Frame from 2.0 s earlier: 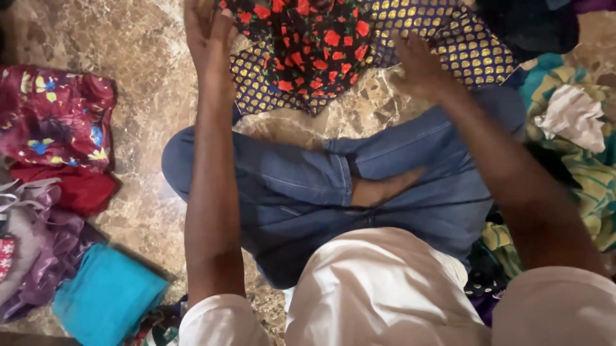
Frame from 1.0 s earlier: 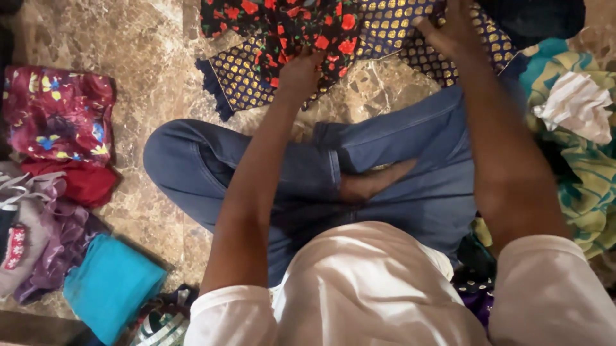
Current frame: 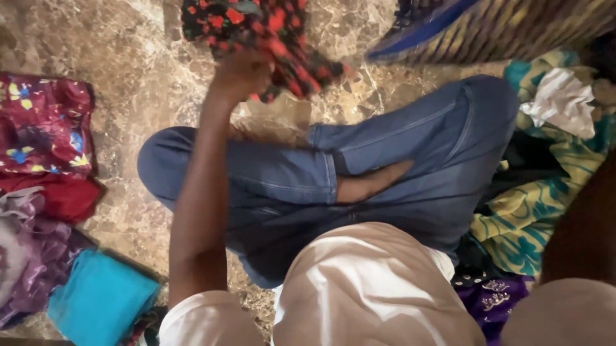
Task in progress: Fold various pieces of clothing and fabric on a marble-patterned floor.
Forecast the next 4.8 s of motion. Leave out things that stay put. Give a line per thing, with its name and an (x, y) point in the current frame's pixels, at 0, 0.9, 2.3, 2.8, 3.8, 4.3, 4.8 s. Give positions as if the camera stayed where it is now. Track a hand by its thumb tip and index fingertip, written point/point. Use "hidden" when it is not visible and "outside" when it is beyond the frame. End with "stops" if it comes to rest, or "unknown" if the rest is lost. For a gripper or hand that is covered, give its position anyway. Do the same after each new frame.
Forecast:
black blouse with red flowers: (269, 43) (270, 64) (280, 66) stops
navy garment with gold motifs: (424, 39) (499, 49) (499, 49) (499, 49) (499, 49) (499, 49) (509, 55)
left hand: (262, 50)/(261, 51) (363, 82)/(361, 69) (367, 62)/(371, 54) (367, 62)/(371, 55) (369, 65)/(371, 59) (373, 71)/(365, 65) (315, 15)/(308, 9)

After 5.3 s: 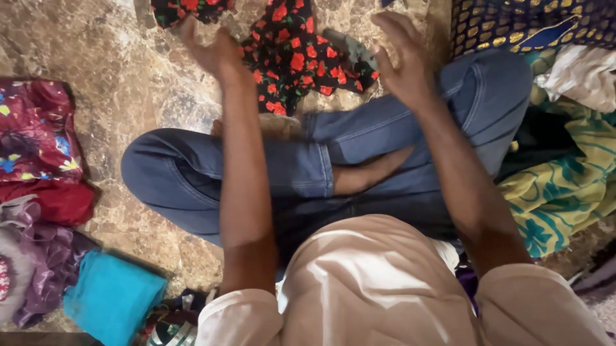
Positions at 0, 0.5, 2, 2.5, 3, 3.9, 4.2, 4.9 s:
black blouse with red flowers: (292, 53) (291, 53) (432, 17) (320, 20) (218, 24) (225, 32) (228, 29) (288, 17)
left hand: (232, 25)/(200, 7) (245, 43)/(235, 32) (246, 23)/(236, 5) unknown
right hand: (377, 50)/(377, 13) (356, 64)/(355, 49) unknown

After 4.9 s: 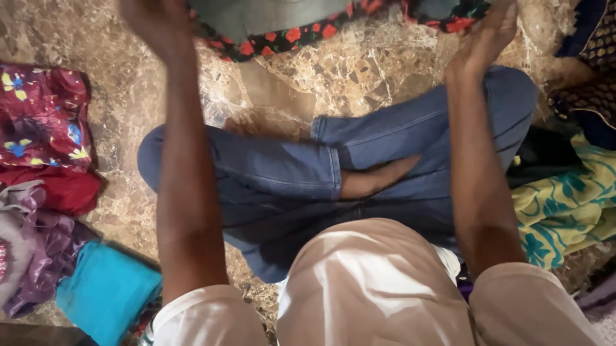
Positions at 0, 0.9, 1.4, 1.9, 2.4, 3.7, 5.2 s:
black blouse with red flowers: (308, 21) (319, 28) (315, 28) (315, 27) (315, 29) outside outside
left hand: outside (304, 49)/(298, 53) (292, 48)/(291, 45) (305, 50)/(296, 46) (296, 46)/(290, 42) outside (327, 2)/outside
right hand: outside (461, 2)/(463, 10) (439, 8)/(446, 18) (435, 10)/(440, 19) (432, 14)/(437, 18) outside/(425, 7) (396, 9)/(405, 8)

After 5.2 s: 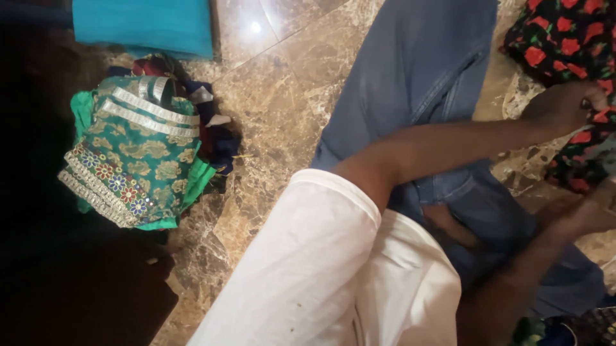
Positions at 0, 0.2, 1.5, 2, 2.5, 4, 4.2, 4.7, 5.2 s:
black blouse with red flowers: (573, 77) (584, 77) (583, 142) (569, 138) (571, 133) (548, 134) (549, 131) (546, 133) (557, 143)
left hand: (588, 107)/(603, 105) (590, 105)/(599, 100) (532, 32)/(527, 10) (513, 10)/(502, 2) outside (511, 63)/(523, 60) (525, 68)/(519, 59) (513, 77)/(521, 75) (550, 76)/(544, 72)
right hand: (606, 179)/(606, 185) (615, 175)/outside (606, 196)/outside (604, 200)/outside outside (569, 197)/(596, 183) (580, 197)/(602, 191) (564, 201)/(610, 199) outside

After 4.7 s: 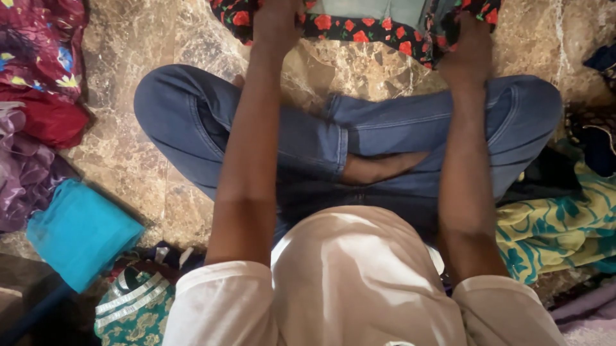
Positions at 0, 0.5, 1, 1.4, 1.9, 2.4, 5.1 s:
black blouse with red flowers: (361, 21) (366, 23) (358, 23) (357, 24) (355, 25) (344, 25) (336, 28)
left hand: (296, 16)/(297, 10) outside (335, 33)/(331, 6) (348, 21)/(344, 9) (332, 1)/(328, 3) (334, 35)/(323, 33) unknown
right hand: (438, 44)/(458, 10) (495, 1)/(500, 1) (389, 71)/(389, 29) (385, 68)/(380, 38) (382, 65)/(388, 39) (408, 24)/(411, 20) (491, 14)/(487, 17)

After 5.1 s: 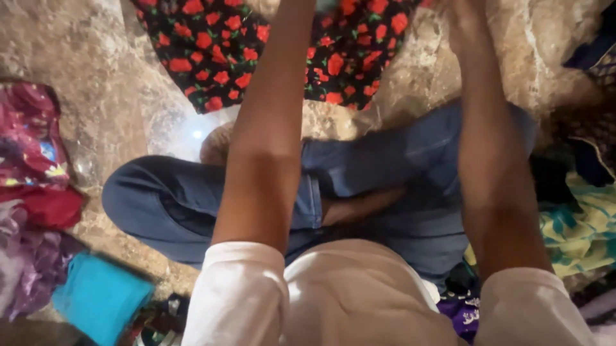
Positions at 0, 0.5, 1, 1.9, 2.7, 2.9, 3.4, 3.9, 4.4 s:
black blouse with red flowers: (279, 48) (276, 39) (271, 27) (288, 40) (286, 48) (284, 47) (319, 47) (323, 41) (313, 37)

